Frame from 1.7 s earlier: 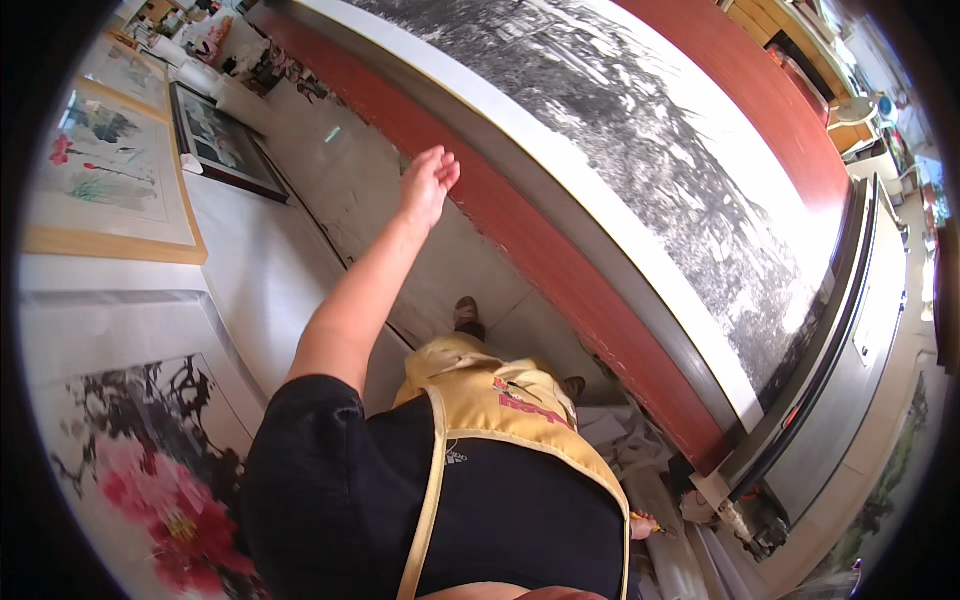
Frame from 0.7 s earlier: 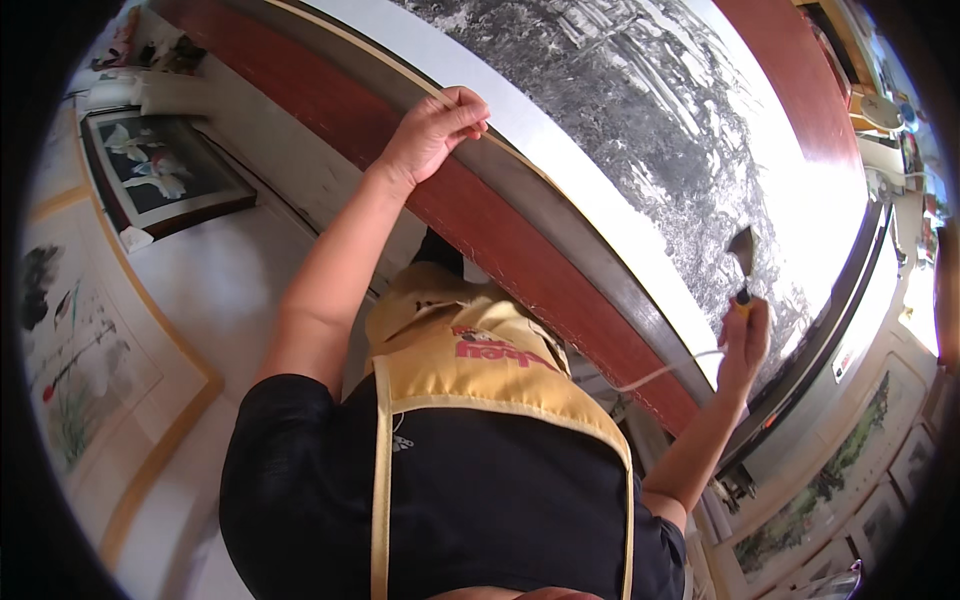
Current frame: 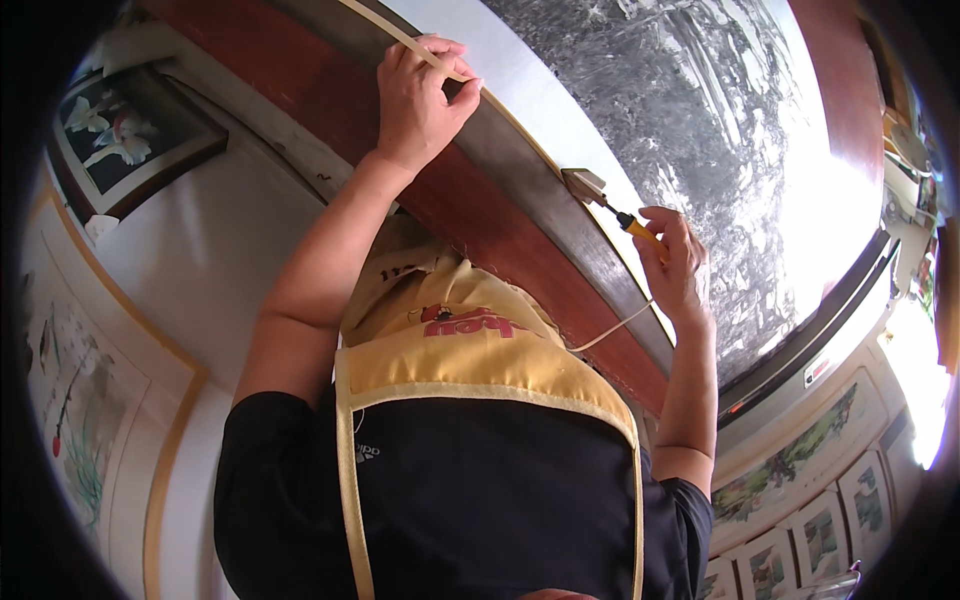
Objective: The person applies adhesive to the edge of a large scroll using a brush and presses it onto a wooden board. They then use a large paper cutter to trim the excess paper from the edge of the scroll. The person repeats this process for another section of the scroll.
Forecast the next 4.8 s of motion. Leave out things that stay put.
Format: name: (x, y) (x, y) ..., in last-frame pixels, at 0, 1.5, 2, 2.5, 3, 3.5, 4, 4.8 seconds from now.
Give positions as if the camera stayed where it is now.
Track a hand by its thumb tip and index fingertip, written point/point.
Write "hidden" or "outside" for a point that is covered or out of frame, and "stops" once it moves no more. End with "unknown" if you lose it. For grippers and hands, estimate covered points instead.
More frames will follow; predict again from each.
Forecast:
small tacking iron with yellow handle: (618, 214) (578, 167) (553, 139) (557, 142) (551, 136) (472, 54) (487, 72) (425, 21)
thin gold edging tape strip: (468, 79) (467, 78) (419, 34) (387, 10) (388, 9) outside outside outside
left hand: (474, 80)/(464, 77) (475, 79)/(463, 76) (417, 28)/(399, 30) (383, 9)/(371, 7) (392, 10)/(377, 12) (393, 3)/outside outside outside
right hand: (639, 236)/(645, 219) (604, 189)/(607, 184) (577, 161)/(582, 157) (583, 165)/(587, 160) (574, 158)/(580, 153) (495, 70)/(507, 69) (511, 92)/(515, 83) (450, 37)/(456, 31)

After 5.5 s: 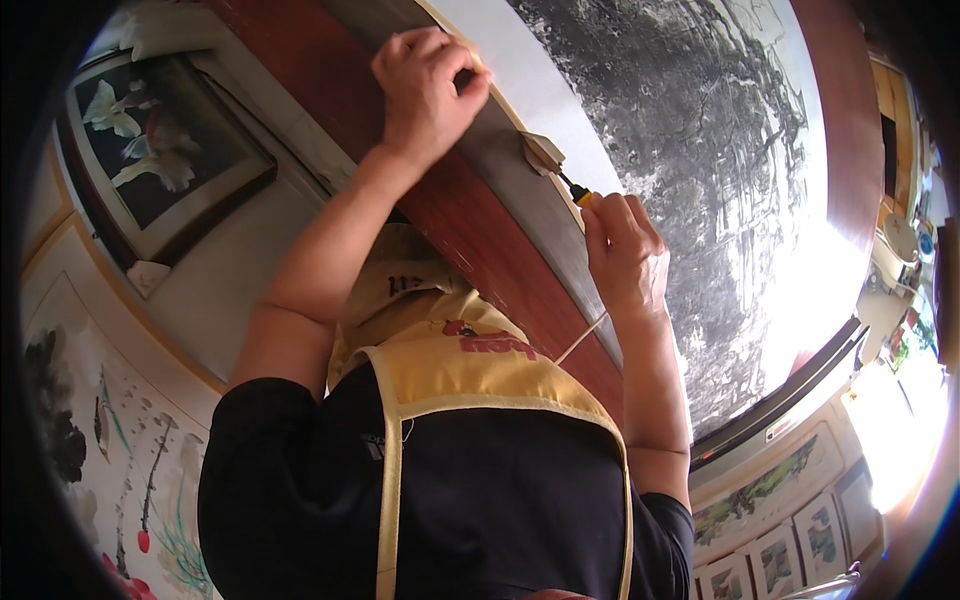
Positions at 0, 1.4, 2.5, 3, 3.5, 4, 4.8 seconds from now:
small tacking iron with yellow handle: (571, 186) (514, 93) (479, 48) (453, 23) (455, 25) outside outside
thin gold edging tape strip: (490, 84) outside outside outside outside outside outside
left hand: (480, 72)/(472, 73) outside outside outside outside outside outside
right hand: (587, 211)/(596, 208) (535, 116)/(545, 117) (500, 69)/(513, 69) (473, 40)/(480, 36) (473, 42)/(480, 39) outside outside

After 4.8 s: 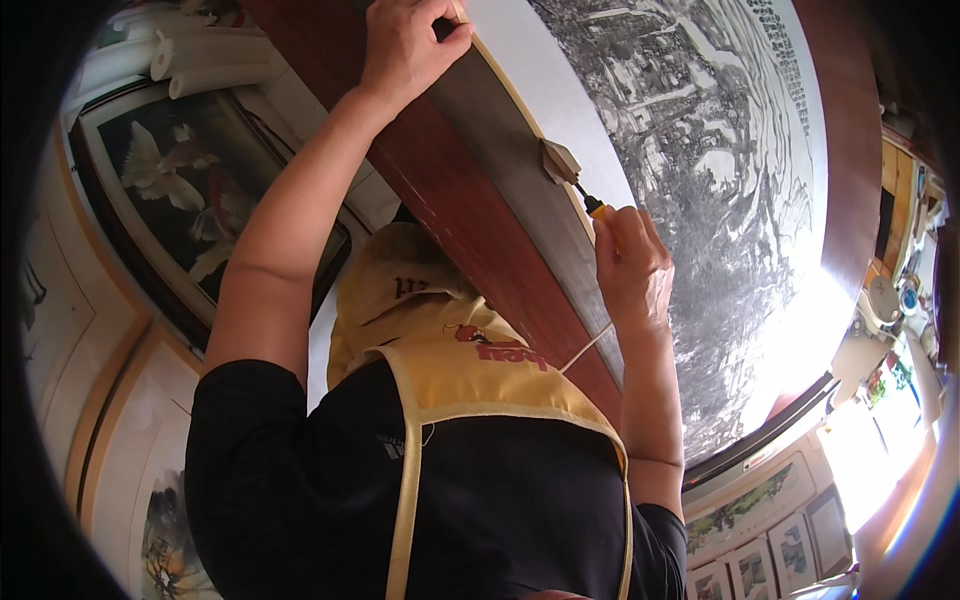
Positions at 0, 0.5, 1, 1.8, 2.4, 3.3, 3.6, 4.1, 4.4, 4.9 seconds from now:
small tacking iron with yellow handle: (585, 196) (582, 194) (533, 97) (534, 98) (513, 68) (478, 11) (478, 11) outside (457, 1) (591, 299)
thin gold edging tape strip: (474, 39) (478, 46) (490, 56) (453, 3) (455, 7) outside outside outside outside (642, 356)
left hand: (460, 21)/(448, 22) (467, 25)/(453, 24) (469, 27)/(459, 24) outside outside outside outside outside outside (450, 65)/(443, 40)
right hand: (602, 221)/(608, 223) (599, 220)/(606, 220) (551, 121)/(565, 123) (556, 123)/(566, 125) (533, 88)/(549, 92) (498, 28)/(513, 30) (498, 28)/(513, 30) outside (475, 18)/(492, 17) (588, 328)/(597, 332)

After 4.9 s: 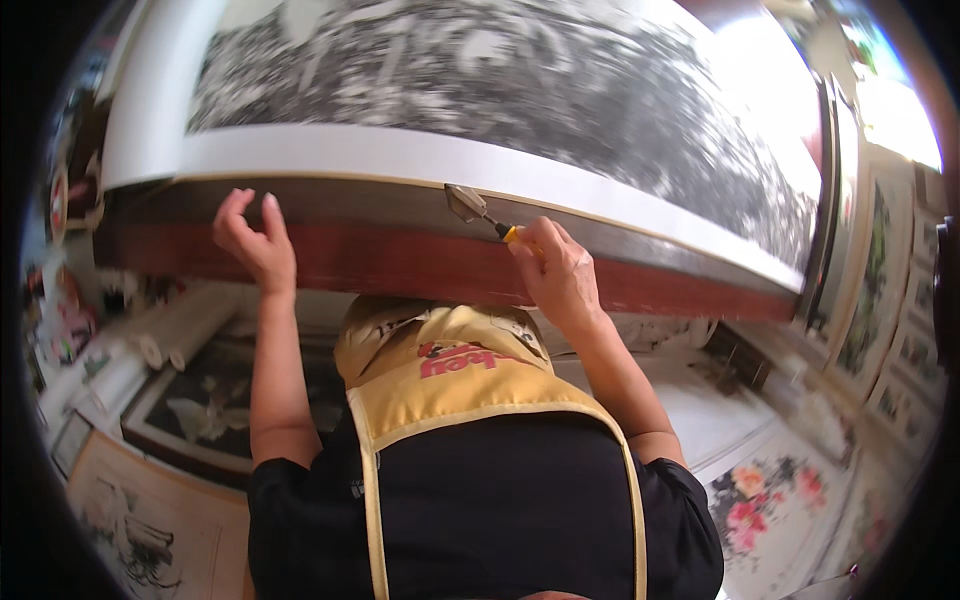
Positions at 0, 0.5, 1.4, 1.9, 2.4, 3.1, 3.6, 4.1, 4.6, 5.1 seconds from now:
small tacking iron with yellow handle: (497, 225) (724, 342) (760, 323) (743, 277) (733, 274) (718, 266) (707, 261) (698, 259) (680, 253) (666, 246)
left hand: (276, 197)/(255, 191) (656, 244)/(671, 218) (720, 249)/(721, 248) (713, 256)/(720, 253) (704, 254)/(709, 250) (682, 246)/(688, 242) (667, 245)/(672, 240) (653, 236)/(657, 233) (632, 232)/(639, 229) (608, 225)/(618, 222)
right hand: (519, 245)/(531, 241) (719, 356)/(721, 358) (761, 334)/(760, 335) (748, 285)/(750, 284) (738, 281)/(740, 280) (726, 273)/(728, 271) (715, 269)/(716, 268) (708, 268)/(710, 266) (691, 261)/(693, 261) (678, 254)/(678, 253)

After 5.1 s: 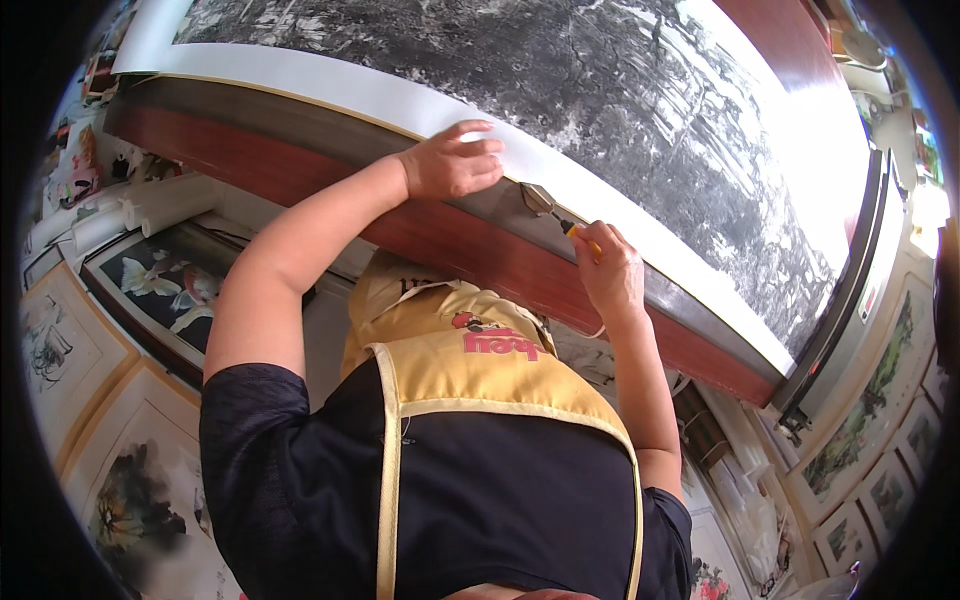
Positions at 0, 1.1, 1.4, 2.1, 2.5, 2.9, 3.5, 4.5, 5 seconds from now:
small tacking iron with yellow handle: (562, 222) (488, 182) (471, 174) (430, 155) (441, 162) (399, 147) (355, 129) (308, 111) (289, 106)
left hand: (484, 175)/(498, 174) (414, 143)/(424, 141) (394, 134)/(403, 132) (358, 117)/(368, 114) (359, 121)/(368, 116) (333, 116)/(343, 114) (296, 96)/(304, 94) (267, 95)/(273, 93) (246, 85)/(251, 82)
right hand: (578, 237)/(581, 237) (504, 198)/(510, 196) unknown

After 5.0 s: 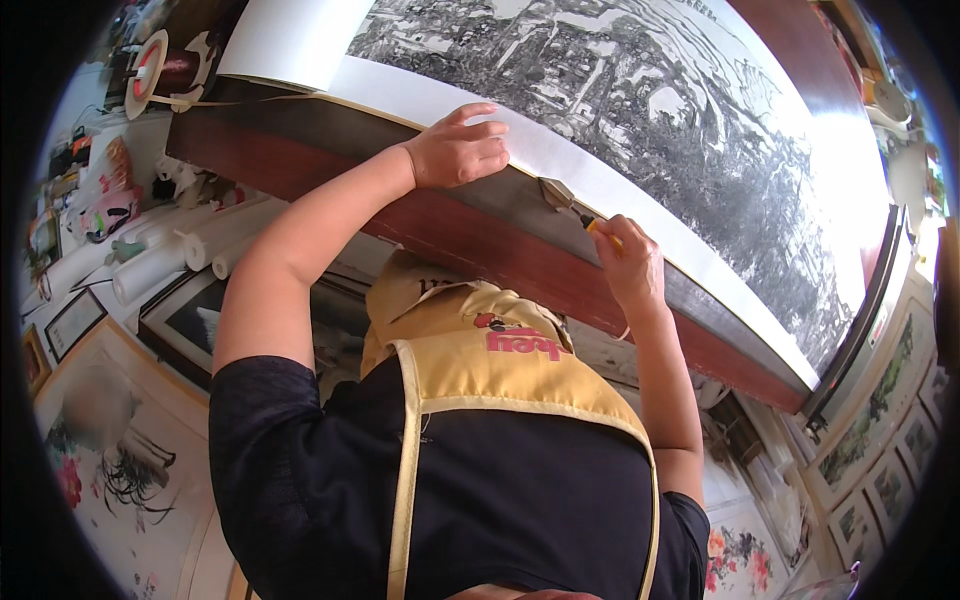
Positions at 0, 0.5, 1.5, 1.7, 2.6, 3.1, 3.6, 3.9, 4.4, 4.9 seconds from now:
small tacking iron with yellow handle: (582, 217) (550, 194) (515, 179) (503, 173) (463, 149) (437, 143) (575, 234) (646, 275) (729, 341) (740, 432)
left hand: (494, 159)/(504, 159) (470, 148)/(485, 146) (416, 126)/(425, 125) (411, 125)/(418, 126) (378, 118)/(389, 113) (370, 125)/(388, 116) (435, 170)/(463, 145) (492, 227)/(524, 200) (619, 269)/(649, 237) (668, 272)/(684, 242)
right hand: (596, 231)/(602, 229) (565, 211)/(573, 210) (529, 194)/(538, 192) (518, 187)/(526, 186) (479, 162)/(488, 160) (453, 159)/(466, 159) (576, 250)/(584, 261) (643, 288)/(646, 298) (726, 346)/(724, 352) (733, 438)/(733, 437)

